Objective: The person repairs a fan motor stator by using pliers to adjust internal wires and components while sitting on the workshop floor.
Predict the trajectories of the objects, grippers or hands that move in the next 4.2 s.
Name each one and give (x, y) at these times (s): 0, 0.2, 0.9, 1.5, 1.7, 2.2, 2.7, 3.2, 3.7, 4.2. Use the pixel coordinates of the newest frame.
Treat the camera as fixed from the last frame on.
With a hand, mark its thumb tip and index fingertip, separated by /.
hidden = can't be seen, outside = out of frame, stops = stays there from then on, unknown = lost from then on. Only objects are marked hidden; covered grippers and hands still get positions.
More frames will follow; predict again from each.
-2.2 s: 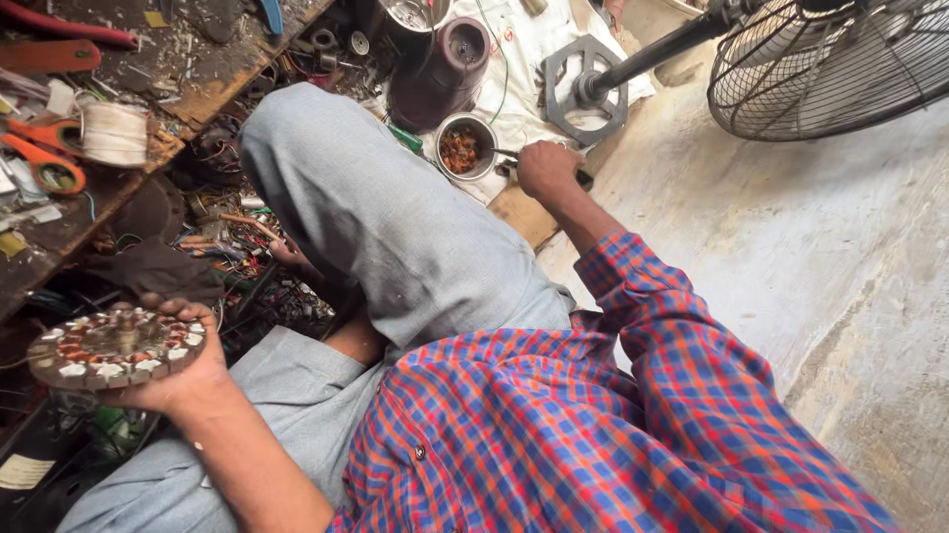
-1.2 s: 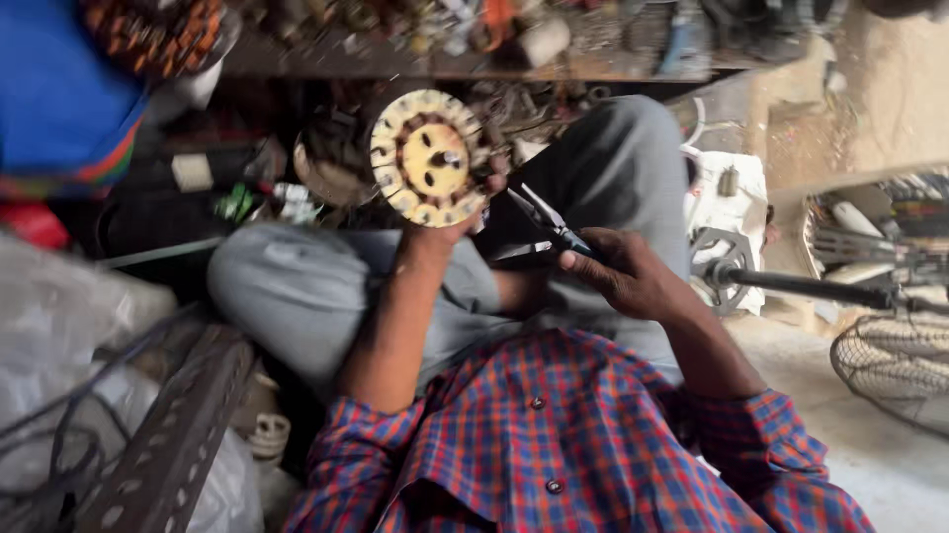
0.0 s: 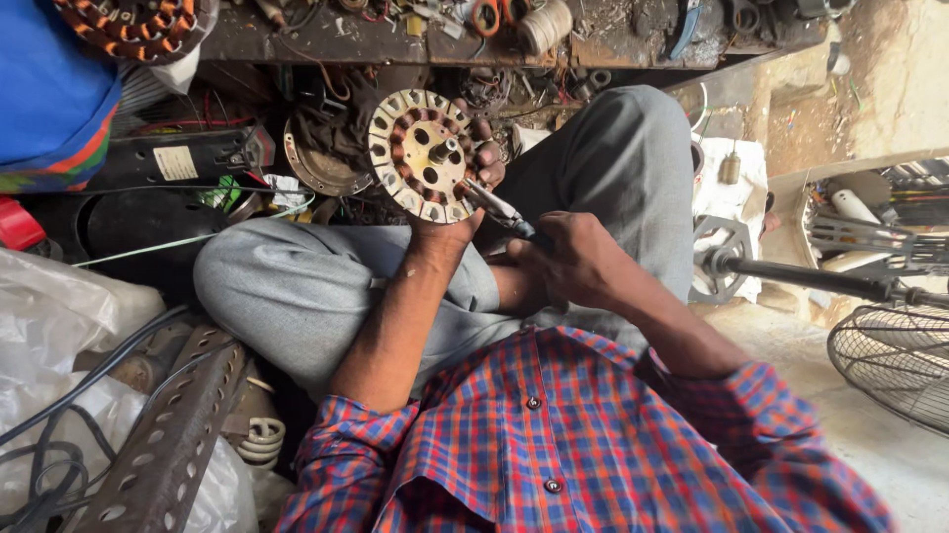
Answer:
round fan motor stator with copper windings: (427, 155) (424, 168) (420, 160) (440, 164) (429, 159) (340, 146) (358, 142) (396, 151) (350, 148) (336, 155)
blue-handled needle-nose pliers: (512, 219) (498, 234) (493, 223) (500, 228) (638, 179) (671, 241) (633, 243) hidden hidden hidden
left hand: (396, 138)/(453, 107) (403, 140)/(457, 108) (406, 129)/(450, 104) (429, 130)/(489, 111) (414, 131)/(465, 116) (335, 132)/(376, 126) (357, 120)/(405, 110) (371, 125)/(433, 125) (323, 127)/(369, 119) (324, 149)/(342, 140)
right hand: (513, 251)/(540, 254) (493, 256)/(516, 254) (509, 275)/(486, 253) (532, 247)/(502, 261) (670, 199)/(608, 213) (690, 247)/(694, 256) (662, 249)/(665, 256) (656, 369)/(657, 373) (648, 198)/(647, 198) (605, 178)/(604, 180)

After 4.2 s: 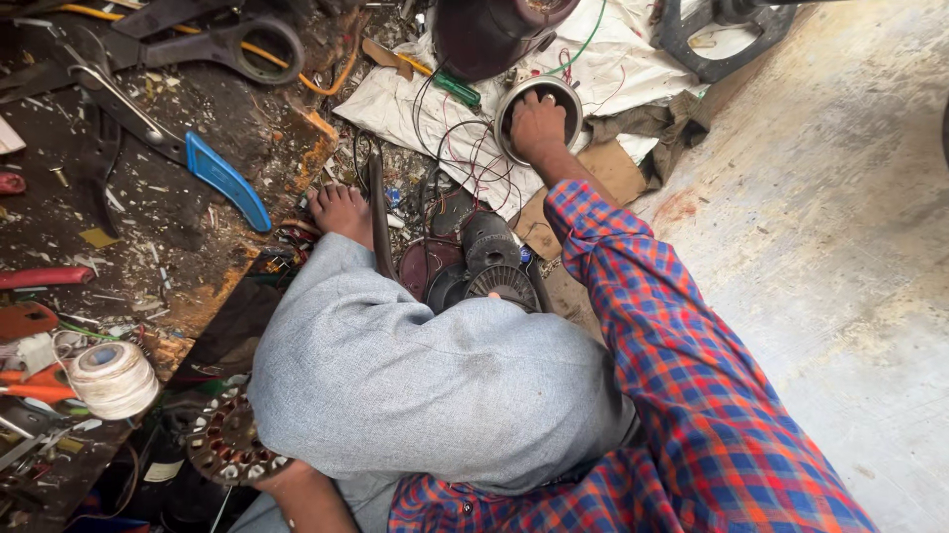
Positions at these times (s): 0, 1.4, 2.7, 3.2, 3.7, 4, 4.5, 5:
round fan motor stator with copper windings: (233, 438) (233, 457) outside outside outside outside outside outside
blue-handled needle-nose pliers: hidden (566, 477) (597, 415) (552, 471) (436, 423) (415, 424) (386, 420) (394, 389)
left hand: (212, 463)/(229, 408) (183, 489)/(220, 417) (190, 531)/(211, 502) (178, 529)/(201, 496) outside outside outside outside
right hand: (518, 117)/(522, 113) (577, 156)/(566, 140) outside outside outside outside outside outside

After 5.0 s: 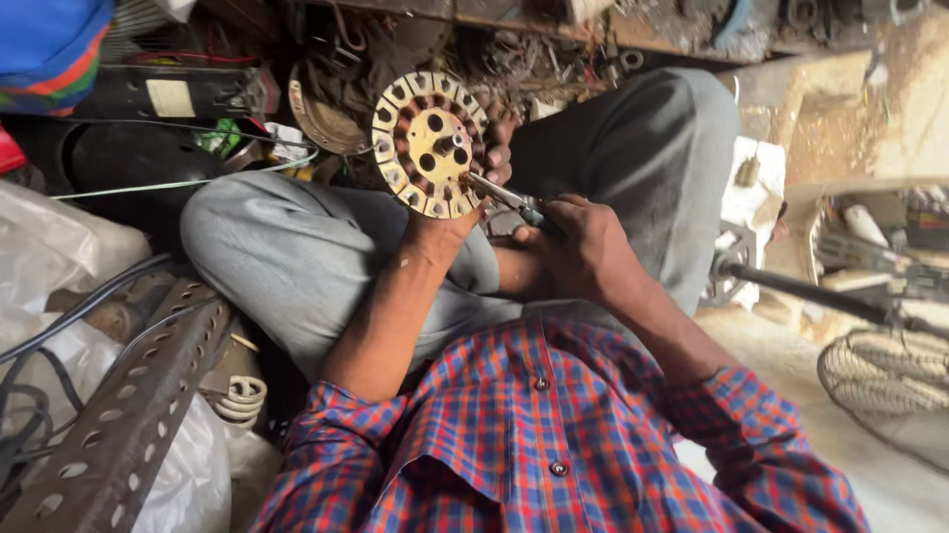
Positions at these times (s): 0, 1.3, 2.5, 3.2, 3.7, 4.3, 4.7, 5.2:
round fan motor stator with copper windings: (433, 145) (428, 141) (375, 127) (384, 125) (391, 110) (410, 95) (428, 97) (452, 138)
blue-handled needle-nose pliers: (520, 206) (596, 195) (652, 243) (646, 242) (643, 220) (646, 226) (780, 299) (679, 338)
left hand: (420, 124)/(484, 103) (440, 107)/(491, 95) (396, 103)/(422, 92) (397, 96)/(435, 94) (400, 90)/(432, 88) (410, 71)/(448, 82) (442, 79)/(482, 75) (435, 109)/(502, 96)
right hand: (519, 233)/(541, 225) (580, 223)/(574, 232) (665, 255)/(664, 258) (652, 259)/(652, 261) (636, 225)/(634, 234) (640, 238)/(639, 253) (783, 325)/(765, 322) (679, 292)/(703, 259)

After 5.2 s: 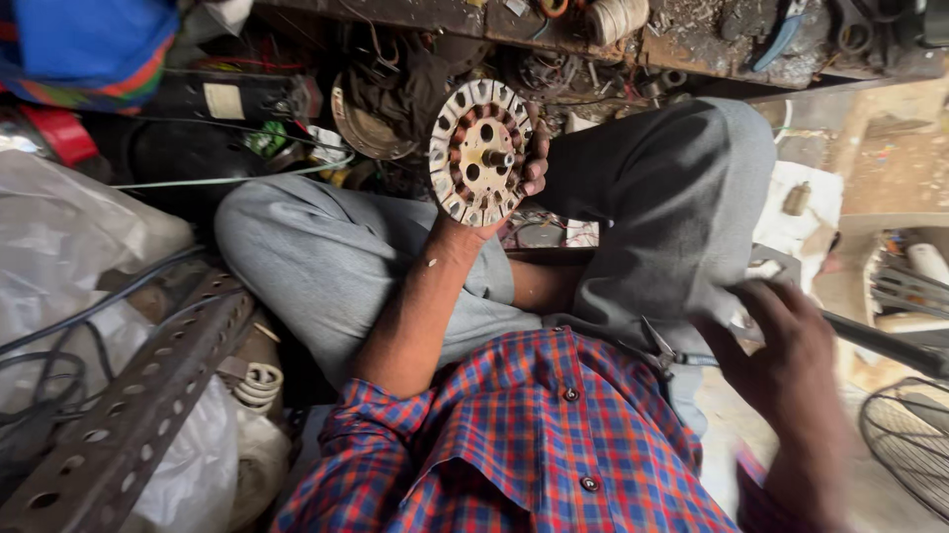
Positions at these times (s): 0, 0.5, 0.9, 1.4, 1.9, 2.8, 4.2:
round fan motor stator with copper windings: (480, 152) (499, 172) (509, 167) (494, 139) (477, 116) (474, 142) (594, 197)
left hand: (466, 126)/(529, 116) (486, 144)/(534, 142) (487, 144)/(529, 143) (462, 130)/(484, 122) (465, 102)/(471, 109) (455, 116)/(468, 122) (593, 259)/(612, 243)
right hand: (695, 315)/(722, 284) (511, 226)/(509, 194) (536, 216)/(533, 210) (613, 199)/(611, 202) (732, 241)/(738, 240) (842, 192)/(853, 182) (677, 175)/(613, 162)

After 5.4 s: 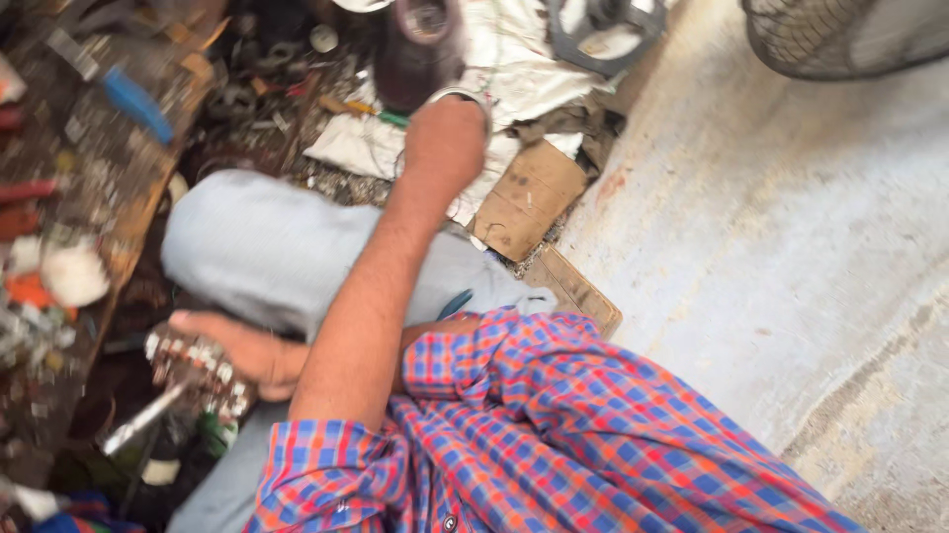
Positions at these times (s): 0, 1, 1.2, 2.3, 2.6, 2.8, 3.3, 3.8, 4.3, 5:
round fan motor stator with copper windings: (197, 372) (196, 332) (183, 387) (189, 382) (169, 420) (161, 426) (162, 437) (169, 445) (173, 427) (182, 435)
blue-handled needle-nose pliers: (455, 303) (455, 303) (455, 303) (455, 303) (455, 303) (495, 310) (432, 320) (346, 344) (319, 348) (327, 363)
left hand: (468, 131)/(472, 128) outside (172, 519)/(58, 514) (162, 394)/(173, 361) (136, 426)/(125, 386) (135, 429)/(138, 386) (136, 438)/(135, 389) (130, 434)/(132, 401) (154, 419)/(155, 386) (155, 428)/(143, 391)
right hand: (217, 292)/(185, 325) (206, 250)/(167, 303) (161, 302)/(119, 365) (212, 338)/(223, 348) (289, 396)/(259, 363) (463, 387)/(441, 361) (399, 447)/(377, 403) (297, 456)/(326, 425) (279, 451)/(307, 441) (272, 481)/(302, 443)

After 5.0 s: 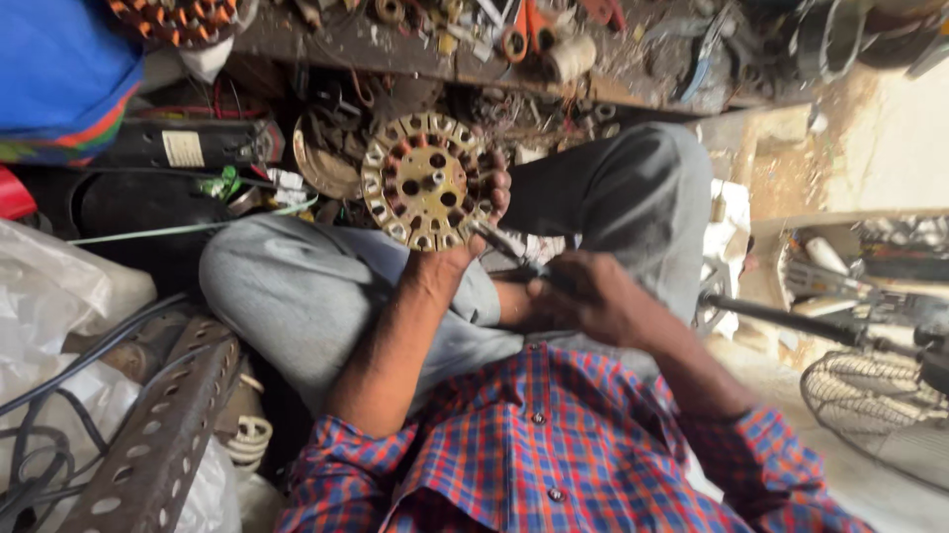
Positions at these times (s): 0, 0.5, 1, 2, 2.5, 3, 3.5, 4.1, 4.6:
round fan motor stator with copper windings: (427, 181) (449, 201) (394, 152) (463, 193) (440, 190) (450, 200) (416, 170) (382, 171) (390, 173)
blue-handled needle-nose pliers: (519, 259) (492, 260) (775, 252) (612, 265) (512, 267) (517, 276) (718, 230) (683, 276) (661, 282)
left hand: (420, 154)/(473, 133) (423, 167)/(498, 163) (377, 149)/(416, 130) (470, 161)/(520, 145) (441, 153)/(494, 148) (434, 169)/(500, 154) (386, 157)/(438, 150) (362, 158)/(420, 148) (364, 157)/(434, 151)
right hand: (529, 289)/(546, 291) (499, 279)/(502, 304) (753, 266)/(760, 284) (623, 290)/(610, 288) (519, 295)/(512, 300) (522, 280)/(523, 311) (700, 259)/(704, 269) (690, 289)/(689, 291) (666, 291)/(674, 290)

